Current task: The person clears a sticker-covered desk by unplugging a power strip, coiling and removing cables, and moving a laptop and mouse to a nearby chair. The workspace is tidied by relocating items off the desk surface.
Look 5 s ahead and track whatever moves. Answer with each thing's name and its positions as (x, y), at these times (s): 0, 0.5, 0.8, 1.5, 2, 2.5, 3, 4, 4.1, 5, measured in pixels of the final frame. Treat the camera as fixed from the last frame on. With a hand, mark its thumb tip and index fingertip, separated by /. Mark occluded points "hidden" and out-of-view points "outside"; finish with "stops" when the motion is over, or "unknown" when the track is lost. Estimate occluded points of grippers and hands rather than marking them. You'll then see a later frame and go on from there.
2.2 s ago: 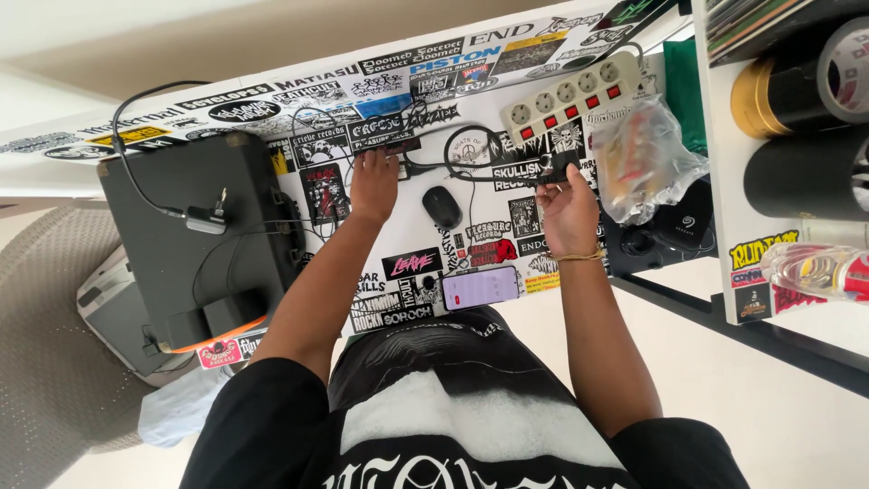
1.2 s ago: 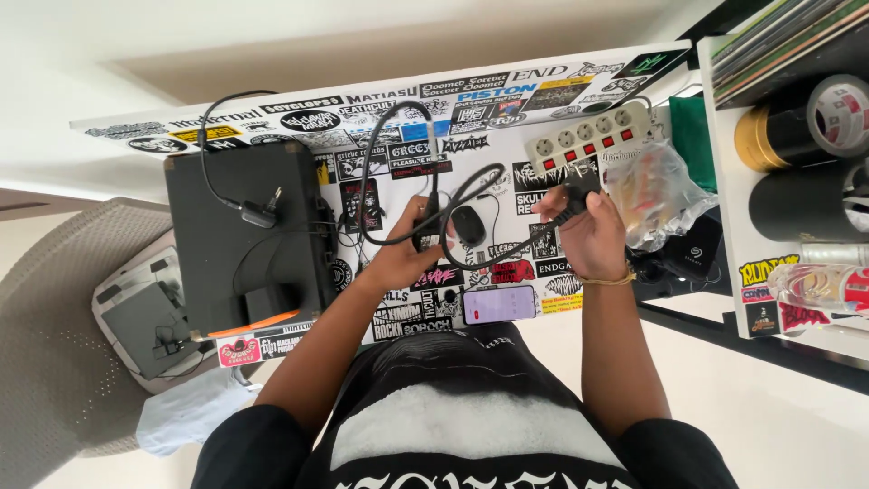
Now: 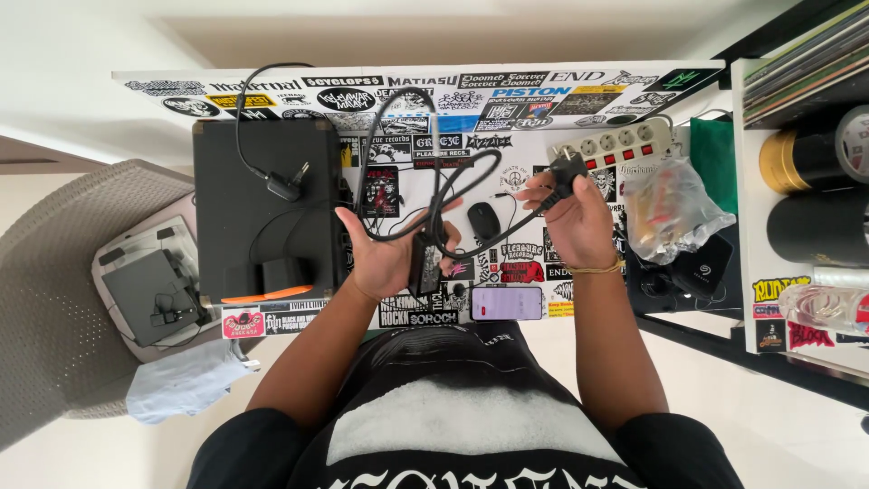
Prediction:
black power adapter with cables: (434, 217) (436, 216) (461, 228) (454, 233) (456, 232) (460, 223) (406, 198) (267, 189) (274, 184) (373, 206)
left hand: (332, 211)/(457, 206) (350, 206)/(447, 196) (411, 210)/(479, 210) (417, 213)/(492, 221) (455, 250)/(496, 244) (469, 269)/(498, 238) (445, 241)/(451, 187) (320, 203)/(293, 179) (322, 208)/(297, 179) (405, 237)/(399, 217)
right hand: (582, 179)/(553, 168) (597, 178)/(566, 170) (568, 185)/(543, 175) (552, 184)/(537, 183) (537, 191)/(525, 188) (499, 185)/(493, 180) (475, 203)/(446, 191) (426, 274)/(428, 270) (455, 245)/(452, 248) (460, 188)/(432, 191)

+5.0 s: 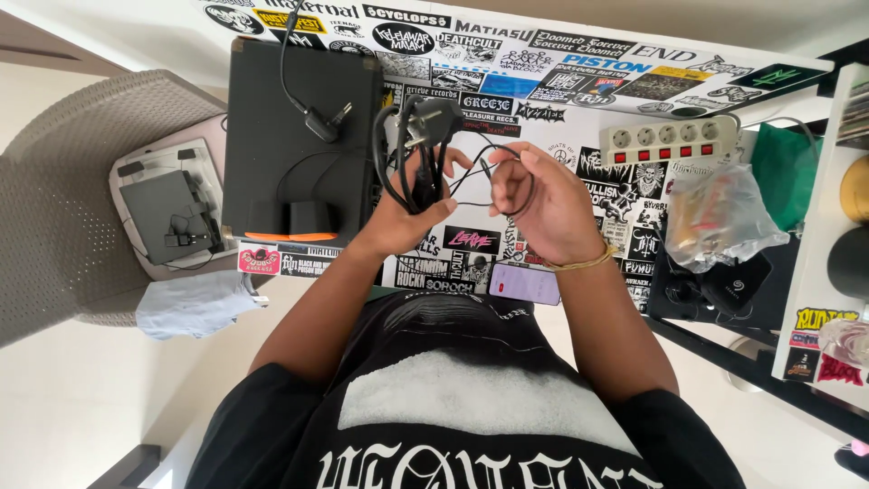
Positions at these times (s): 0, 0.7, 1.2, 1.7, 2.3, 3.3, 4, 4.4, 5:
black power adapter with cables: (426, 160) (438, 160) (439, 157) (430, 145) (406, 130) (442, 155) (446, 157) (430, 144) (429, 127)
left hand: (455, 200)/(452, 177) (469, 207)/(472, 171) (472, 194)/(479, 174) (444, 175)/(461, 162) (423, 177)/(442, 151) (447, 208)/(474, 182) (465, 211)/(480, 196) (447, 191)/(462, 187) (440, 180)/(453, 175)
right hand: (523, 157)/(492, 155) (492, 170)/(485, 120) (462, 183)/(483, 119) (441, 218)/(453, 193) (505, 170)/(496, 159) (467, 171)/(497, 144) (507, 133)/(511, 138) (482, 147)/(493, 131) (473, 199)/(484, 178)

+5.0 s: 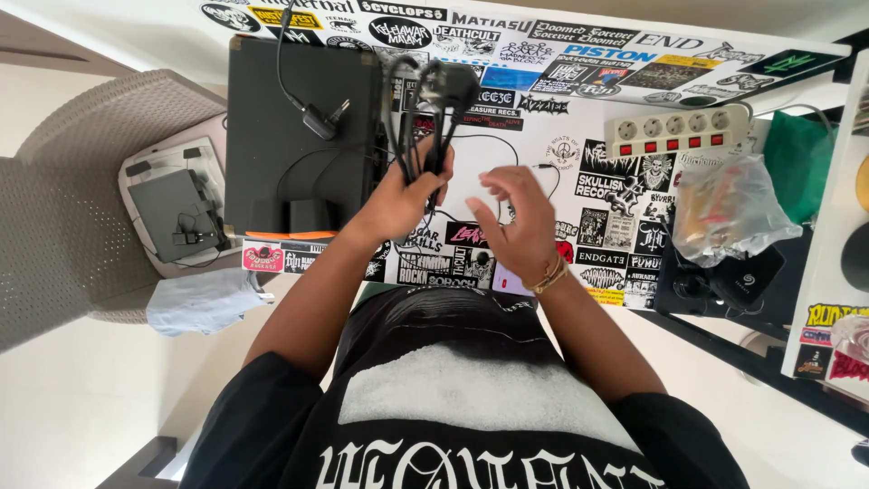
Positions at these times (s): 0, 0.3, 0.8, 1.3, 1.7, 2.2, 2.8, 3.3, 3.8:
black power adapter with cables: (426, 125) (458, 150) (454, 158) (456, 160) (443, 152) (401, 141) (454, 174) stops
left hand: (438, 178)/(451, 173) (458, 203)/(473, 197) (456, 213)/(471, 202) (473, 187)/(479, 207) (454, 200)/(478, 180) (417, 191)/(442, 162) (451, 215)/(458, 227) (446, 224)/(456, 211) (446, 224)/(453, 211)
right hand: (470, 198)/(481, 176) (479, 134)/(481, 119) (495, 125)/(508, 131) (506, 123)/(521, 129) (501, 140)/(513, 121) (454, 241)/(437, 236) (469, 220)/(483, 212) (459, 224)/(490, 214) (475, 215)/(490, 211)

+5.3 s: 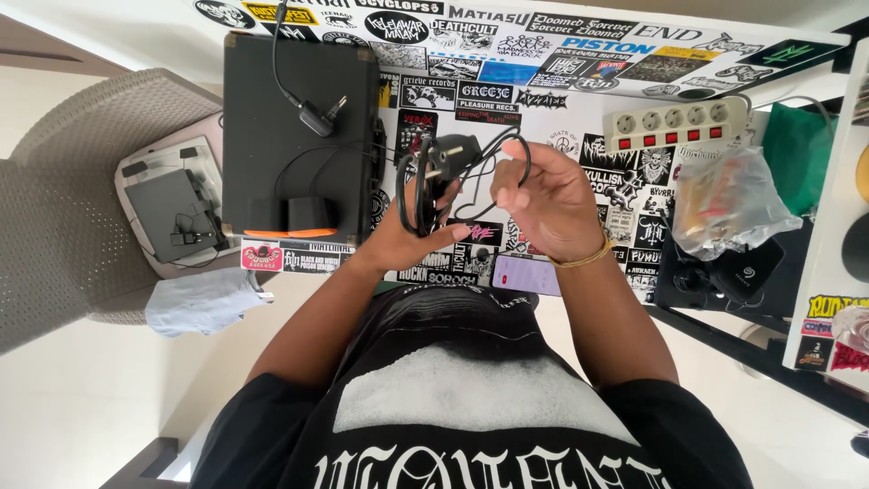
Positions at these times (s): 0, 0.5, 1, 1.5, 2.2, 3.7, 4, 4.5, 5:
black power adapter with cables: (437, 179) (427, 174) (430, 171) (428, 166) (389, 146) (434, 169) (397, 159) (419, 152) (464, 172)
left hand: (462, 232)/(456, 196) (463, 254)/(455, 202) (464, 222)/(465, 202) (452, 220)/(462, 204) (407, 173)/(424, 174) (450, 205)/(453, 220) (430, 199)/(428, 205) (450, 202)/(424, 202) (482, 230)/(470, 207)
right hand: (513, 199)/(507, 149) (496, 189)/(492, 106) (454, 191)/(458, 112) (444, 201)/(466, 158) (444, 234)/(441, 233) (488, 194)/(496, 181) (538, 173)/(534, 172) (558, 182)/(549, 193) (474, 191)/(477, 193)

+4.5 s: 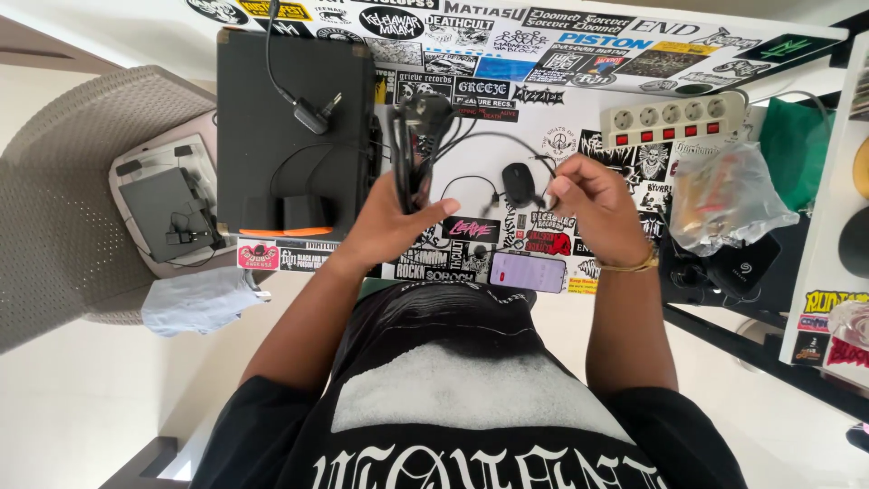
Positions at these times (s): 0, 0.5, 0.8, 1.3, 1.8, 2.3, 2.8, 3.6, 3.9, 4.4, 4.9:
black power adapter with cables: (418, 149) (464, 169) (430, 159) (410, 159) (414, 191) (300, 267) (158, 337) outside outside (80, 209) (122, 211)
left hand: (450, 200)/(423, 200) (482, 228)/(470, 205) (441, 196)/(448, 190) (406, 165)/(437, 196) (432, 217)/(434, 233) (316, 292)/(323, 281) (188, 356)/(177, 352) outside outside (80, 209)/(90, 217) (126, 210)/(121, 224)
right hand: (558, 179)/(550, 191) (474, 189)/(477, 191) (461, 201)/(463, 188) (453, 242)/(441, 226) (440, 231)/(433, 227) (316, 288)/(311, 278) (146, 338)/(165, 332) (63, 280)/(97, 273) (26, 304)/(70, 296) (42, 302)/(70, 309) (0, 279)/(39, 284)

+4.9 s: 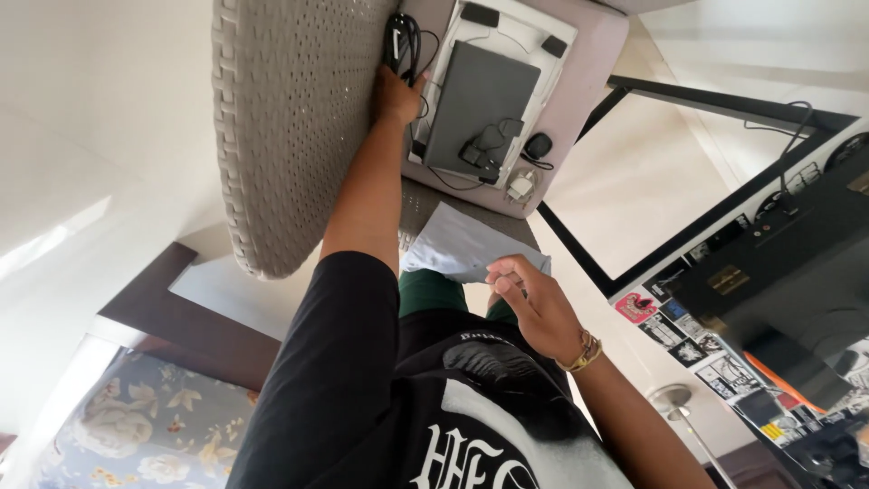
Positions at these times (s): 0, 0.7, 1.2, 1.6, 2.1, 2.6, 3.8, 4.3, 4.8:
black power adapter with cables: (402, 54) (393, 92) stops
left hand: (425, 70)/(382, 65) (453, 176)/(439, 155) (535, 281)/(537, 262) (591, 343)/(586, 324) (700, 437)/(695, 419) (845, 462)/outside (782, 401)/(832, 385) (777, 400)/(836, 382) outside
right hand: (499, 279)/(489, 273) (521, 274)/(507, 252) (658, 368)/(638, 338) (722, 429)/(708, 401) (779, 456)/(765, 439) (807, 460)/(792, 440) (826, 403)/(824, 392) (828, 384)/(849, 389) (830, 377)/(867, 391)

